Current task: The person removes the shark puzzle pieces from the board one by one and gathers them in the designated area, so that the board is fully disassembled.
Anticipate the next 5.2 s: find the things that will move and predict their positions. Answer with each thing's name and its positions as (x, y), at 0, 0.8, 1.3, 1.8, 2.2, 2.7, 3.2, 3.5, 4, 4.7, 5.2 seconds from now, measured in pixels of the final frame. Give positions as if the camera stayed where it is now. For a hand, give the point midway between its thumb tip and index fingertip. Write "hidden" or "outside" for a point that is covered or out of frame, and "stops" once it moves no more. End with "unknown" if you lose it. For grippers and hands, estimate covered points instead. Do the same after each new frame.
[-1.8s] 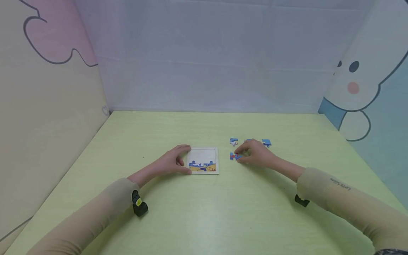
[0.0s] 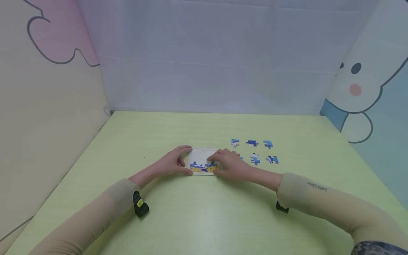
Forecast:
yellow and blue corner puzzle piece: (212, 169) (212, 168) (213, 168) (222, 169) (232, 174) (245, 180) (262, 179) (272, 177) (279, 180) stops
right hand: (209, 167) (209, 169) (210, 169) (220, 172) (229, 176) (243, 181) (260, 179) (269, 179) (276, 181) stops

